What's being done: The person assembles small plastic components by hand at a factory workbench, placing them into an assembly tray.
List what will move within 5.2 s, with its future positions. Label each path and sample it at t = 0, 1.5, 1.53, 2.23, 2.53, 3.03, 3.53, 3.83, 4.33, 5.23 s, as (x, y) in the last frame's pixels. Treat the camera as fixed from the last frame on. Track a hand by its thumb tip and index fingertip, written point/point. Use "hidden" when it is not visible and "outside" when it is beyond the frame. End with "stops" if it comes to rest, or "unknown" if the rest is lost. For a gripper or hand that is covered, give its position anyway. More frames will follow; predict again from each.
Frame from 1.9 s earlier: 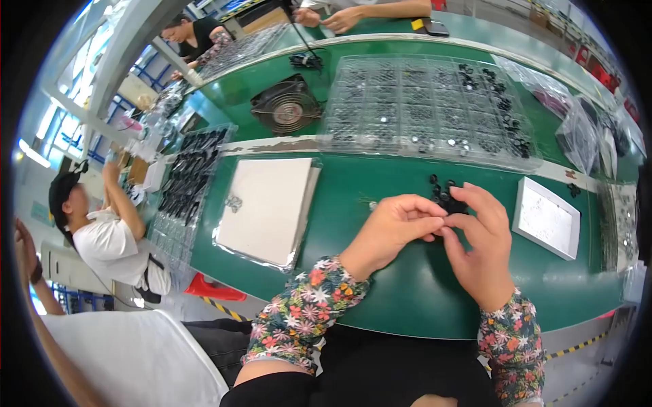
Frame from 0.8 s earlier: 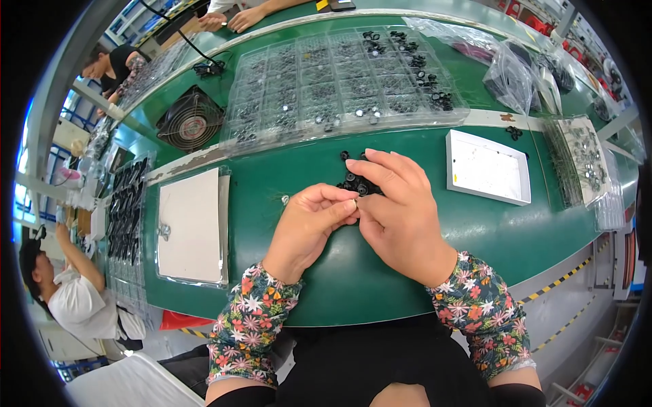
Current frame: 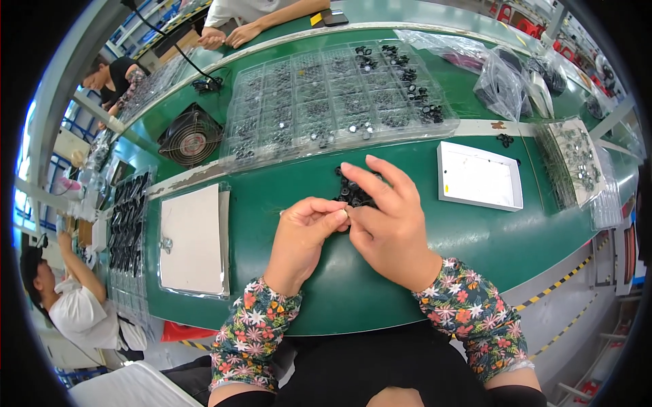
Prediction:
small silver disc with thin wires: (346, 210) (356, 216) (355, 216) (353, 218) (359, 221) (394, 190) (388, 198) stops
left hand: (344, 214)/(347, 205) (344, 214)/(353, 213) (345, 214)/(355, 213) (343, 213)/(353, 213) (351, 215)/(360, 211) (346, 220)/(352, 211) (354, 229)/(360, 216) (257, 176)/(256, 159) (183, 135)/(172, 125) (176, 139)/(167, 130)
right hand: (360, 217)/(365, 215) (474, 173)/(478, 174) (475, 173)/(478, 174) (362, 226)/(361, 211) (371, 226)/(367, 214) (399, 199)/(402, 185) (396, 203)/(396, 192) (399, 201)/(400, 189) (400, 200)/(400, 188) (394, 199)/(394, 189)

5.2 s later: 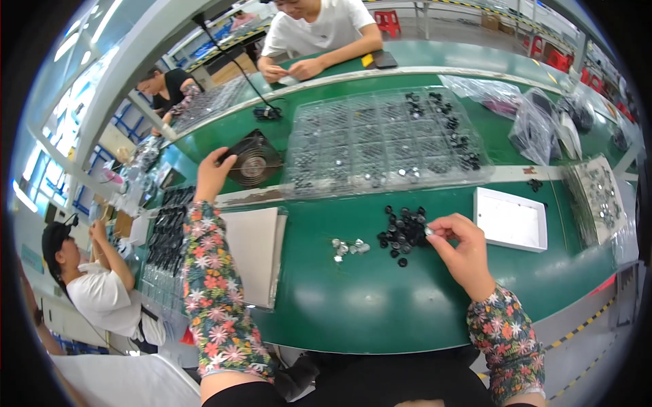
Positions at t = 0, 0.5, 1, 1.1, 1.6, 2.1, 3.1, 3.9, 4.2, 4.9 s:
small silver disc with thin wires: (429, 232) (425, 232) (418, 241) (419, 243) (418, 253) (415, 258) (414, 261) (411, 263) stops
small black plastic cap: hidden hidden (390, 253) (392, 254) (403, 255) (404, 258) (407, 260) (409, 261) stops
left hand: (236, 157)/(227, 148) (389, 259)/(395, 251) (396, 260)/(394, 251) (398, 260)/(395, 251) (403, 263)/(404, 246) (402, 268)/(410, 247) (400, 264)/(408, 250) (404, 269)/(409, 256) stops
right hand: (434, 237)/(434, 227) (432, 237)/(433, 227) (425, 247)/(425, 237) (424, 248)/(424, 239) (423, 261)/(424, 247) (419, 267)/(422, 251) (421, 269)/(422, 254) (419, 268)/(421, 255) stops

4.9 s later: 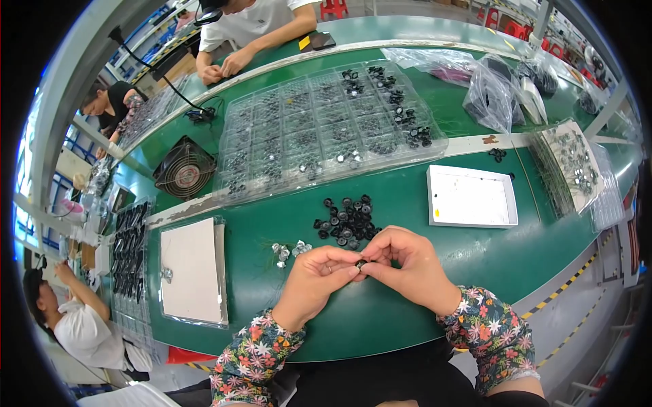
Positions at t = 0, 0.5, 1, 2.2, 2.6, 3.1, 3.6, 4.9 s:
small silver disc with thin wires: (361, 265) (359, 258) (356, 252) (356, 254) (355, 254) (354, 254) (346, 250) hidden
small black plastic cap: (361, 264) (364, 265) (357, 252) (356, 253) (358, 255) (355, 254) (347, 251) hidden
left hand: (357, 272)/(362, 257) (361, 276)/(367, 261) (350, 258)/(357, 243) (357, 259)/(363, 244) (358, 258)/(366, 248) (358, 262)/(365, 240) (351, 260)/(354, 238) (344, 259)/(352, 245)
right hand: (369, 267)/(370, 257) (369, 268)/(372, 253) (368, 259)/(372, 249) (372, 256)/(376, 252) (370, 258)/(376, 255) (368, 253)/(373, 252) (365, 260)/(365, 252) (371, 259)/(368, 253)

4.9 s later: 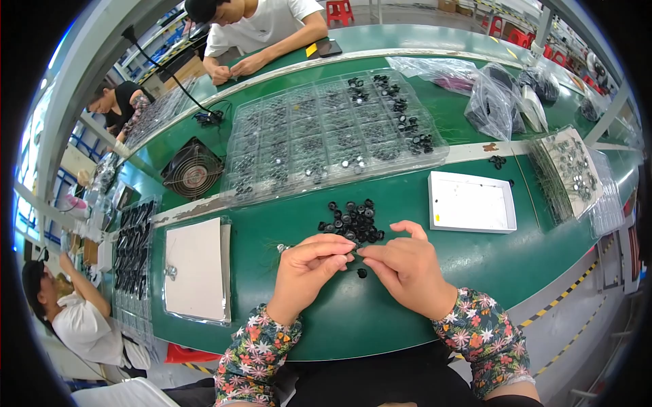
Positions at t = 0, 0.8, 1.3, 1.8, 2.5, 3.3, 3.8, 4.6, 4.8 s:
small black plastic cap: hidden hidden (362, 298) (349, 294) stops
small silver disc with thin wires: hidden hidden hidden hidden hidden hidden (339, 243) (327, 263) (326, 259)
left hand: (347, 261)/(355, 247) (318, 266)/(322, 248) (365, 303)/(369, 289) (342, 286)/(343, 275) (313, 253)/(316, 240) (305, 251)/(307, 241) (311, 260)/(316, 247) (324, 266)/(331, 257) (322, 262)/(329, 250)
right hand: (373, 262)/(371, 256) (394, 243)/(392, 238) (376, 270)/(371, 263) (369, 266)/(364, 256) (339, 256)/(339, 245) (339, 244)/(341, 241) (347, 247)/(351, 241) (345, 267)/(344, 255) (344, 267)/(343, 256)

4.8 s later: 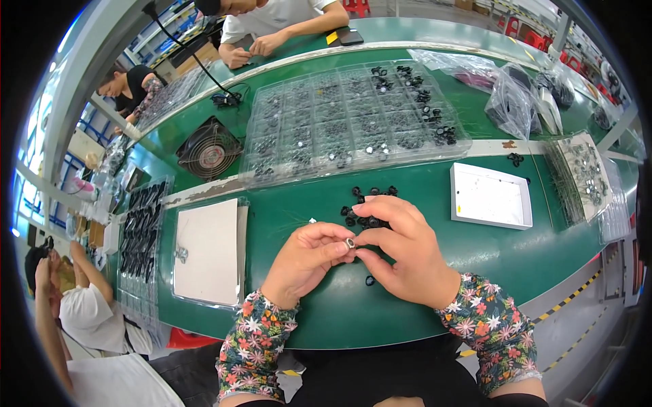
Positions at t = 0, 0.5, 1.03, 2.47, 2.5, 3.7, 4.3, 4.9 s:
small silver disc with thin wires: (350, 243) (354, 246) (357, 247) (353, 235) (357, 237) (367, 242) stops
left hand: (345, 247)/(353, 235) (353, 252)/(352, 238) (354, 250)/(354, 239) (343, 236)/(356, 230) (346, 238)/(358, 232) (365, 250)/(372, 231) stops
right hand: (368, 252)/(369, 241) (370, 250)/(369, 243) (370, 252)/(370, 245) (445, 196)/(449, 188) (431, 211)/(434, 202) (384, 249)/(387, 246) (383, 250)/(386, 248) (389, 250)/(391, 238)

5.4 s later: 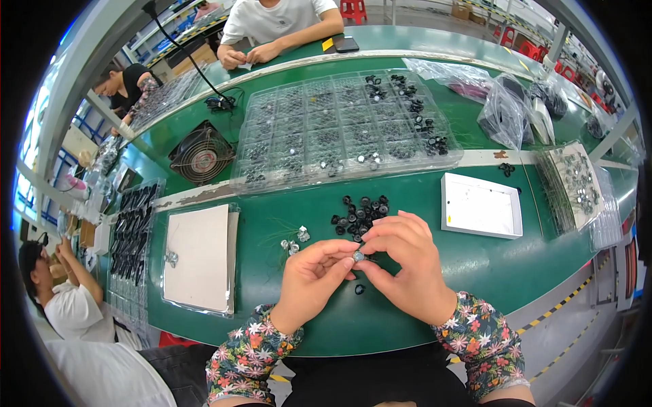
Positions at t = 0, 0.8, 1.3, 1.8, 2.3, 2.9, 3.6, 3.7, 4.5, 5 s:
small silver disc with thin wires: (359, 256) (361, 249) (382, 231) (393, 224) (368, 248) (365, 255) (363, 257) (363, 257) (364, 263) (365, 264)
small black plastic cap: hidden hidden hidden hidden (358, 246) (357, 252) (359, 255) (359, 255) (362, 260) (364, 261)
left hand: (353, 263)/(361, 244) (352, 257)/(357, 235) (360, 256)/(366, 239) (378, 266)/(378, 257) (349, 244)/(365, 232) (348, 257)/(361, 240) (352, 261)/(360, 247) (352, 262)/(361, 247) (358, 269)/(365, 256) (359, 270)/(366, 258)
right hand: (370, 263)/(375, 251) (373, 255)/(378, 243) (388, 238)/(393, 226) (401, 232)/(403, 218) (379, 252)/(376, 239) (376, 259)/(376, 248) (375, 263)/(376, 251) (375, 263)/(377, 252) (376, 267)/(380, 260) (372, 267)/(378, 259)

